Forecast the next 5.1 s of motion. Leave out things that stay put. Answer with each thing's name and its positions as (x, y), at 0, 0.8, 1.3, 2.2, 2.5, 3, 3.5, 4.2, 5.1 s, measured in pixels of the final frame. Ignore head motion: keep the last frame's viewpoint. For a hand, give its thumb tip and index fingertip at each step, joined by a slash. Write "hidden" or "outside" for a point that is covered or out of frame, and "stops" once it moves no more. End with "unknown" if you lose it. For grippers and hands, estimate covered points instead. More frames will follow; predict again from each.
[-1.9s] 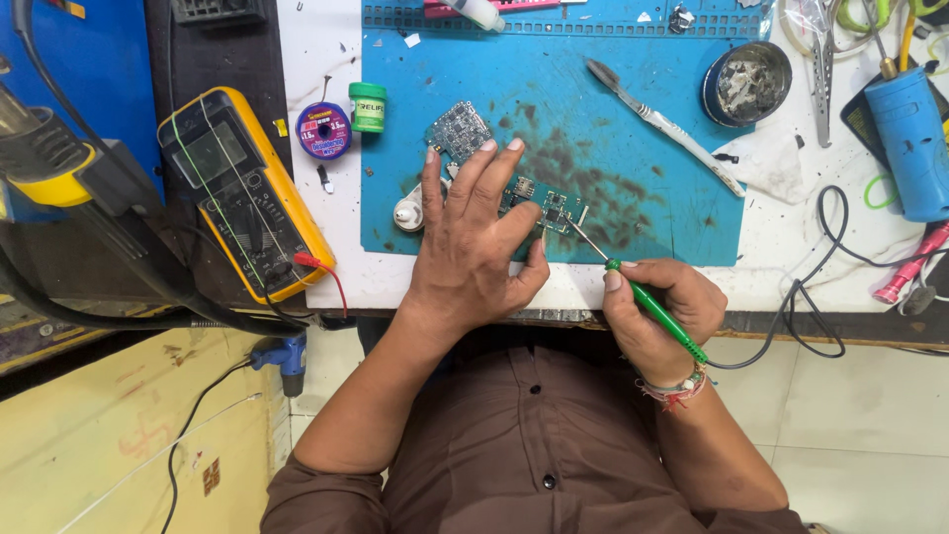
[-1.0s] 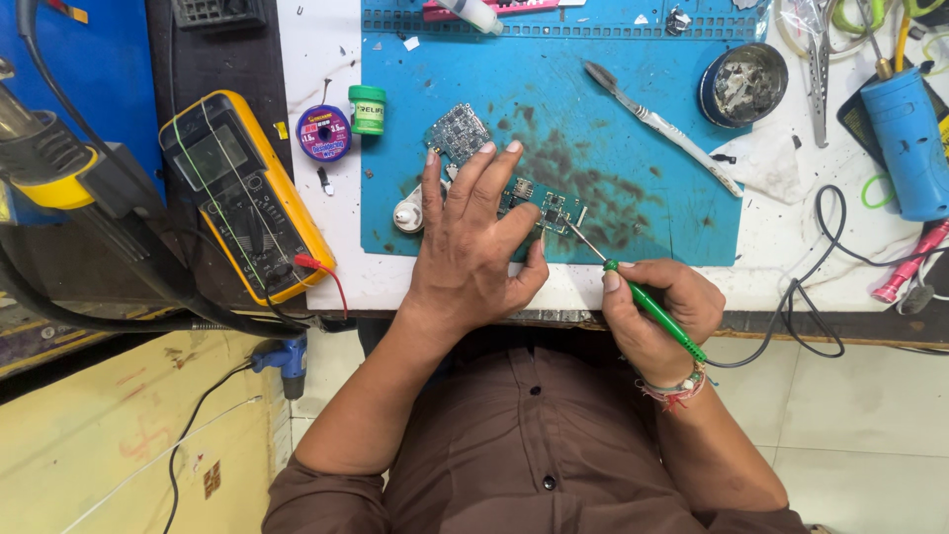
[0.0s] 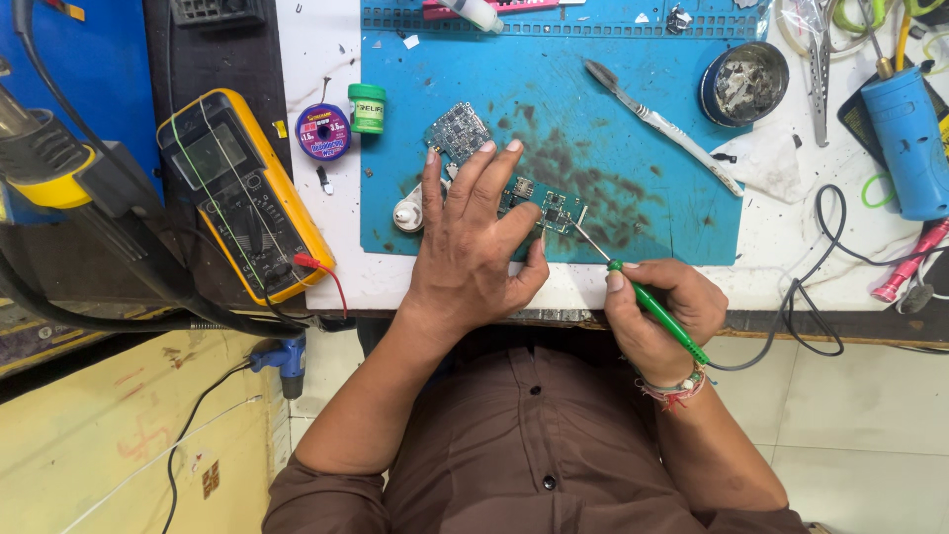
green-handled soldering iron: (644, 295) (642, 295) (641, 295) (642, 297) (642, 297) (640, 297) (663, 294) (688, 285) (692, 317)
right hand: (619, 270)/(635, 268) (616, 271)/(632, 269) (614, 272)/(630, 270) (615, 272)/(629, 270) (615, 272)/(630, 270) (613, 271)/(628, 271) (642, 272)/(656, 261) (674, 276)/(694, 256) (673, 295)/(691, 289)

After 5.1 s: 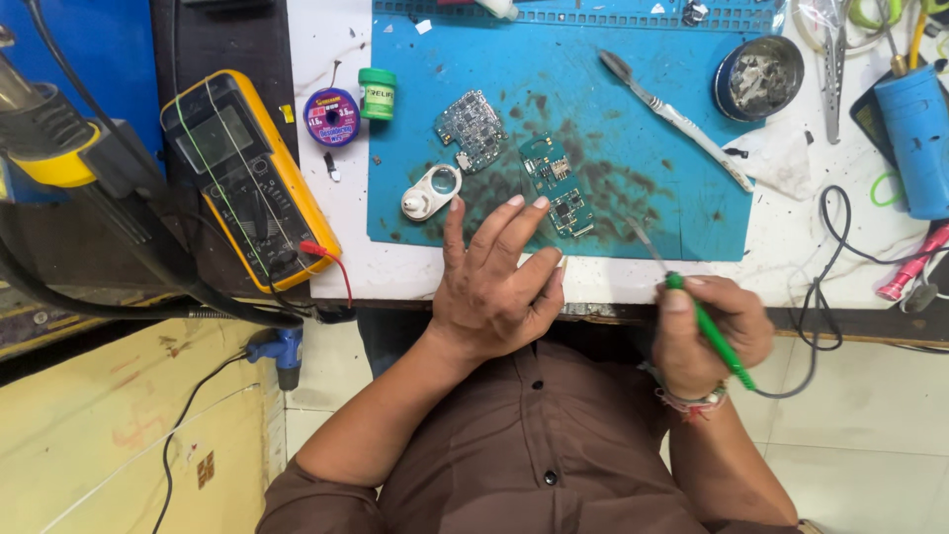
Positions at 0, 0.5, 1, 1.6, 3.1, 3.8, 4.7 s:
green-handled soldering iron: (698, 313) (658, 308) (650, 304) stops
right hand: (680, 291)/(698, 286) (633, 279)/(652, 276) (622, 276)/(644, 277) stops

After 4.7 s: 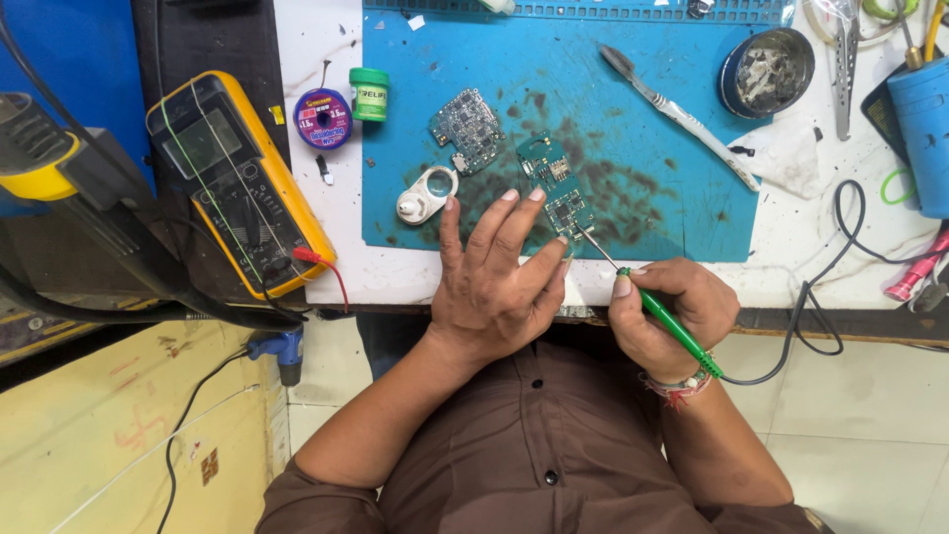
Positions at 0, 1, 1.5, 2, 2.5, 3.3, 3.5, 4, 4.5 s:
green-handled soldering iron: (651, 303) (650, 304) (703, 299) hidden hidden hidden hidden hidden hidden
curved metal tweezers: (845, 71) (845, 71) (845, 71) (845, 71) (845, 71) (880, 153) (890, 175) (874, 156) (862, 144)
right hand: (622, 277)/(643, 277) (621, 278)/(643, 278) (687, 268)/(712, 268) outside outside outside (919, 180)/(918, 182) (855, 133)/(875, 118) (830, 113)/(841, 104)

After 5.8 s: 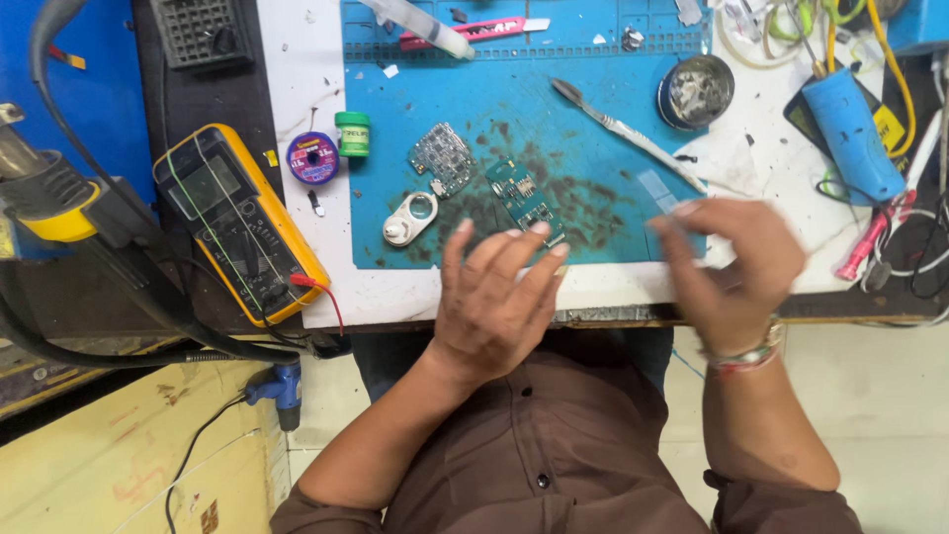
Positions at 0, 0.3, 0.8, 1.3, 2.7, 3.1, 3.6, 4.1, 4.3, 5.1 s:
curved metal tweezers: hidden (620, 285) (483, 254) (483, 234) (493, 246) stops
left hand: (554, 277)/(561, 247) (575, 276)/(600, 243) (515, 252)/(510, 233) (514, 233)/(509, 222) (519, 238)/(511, 229) stops
right hand: (667, 213)/(691, 213) (598, 292)/(616, 268) (830, 128)/(876, 90) (923, 157)/(936, 149) (589, 285)/(608, 284) (588, 285)/(605, 286) stops

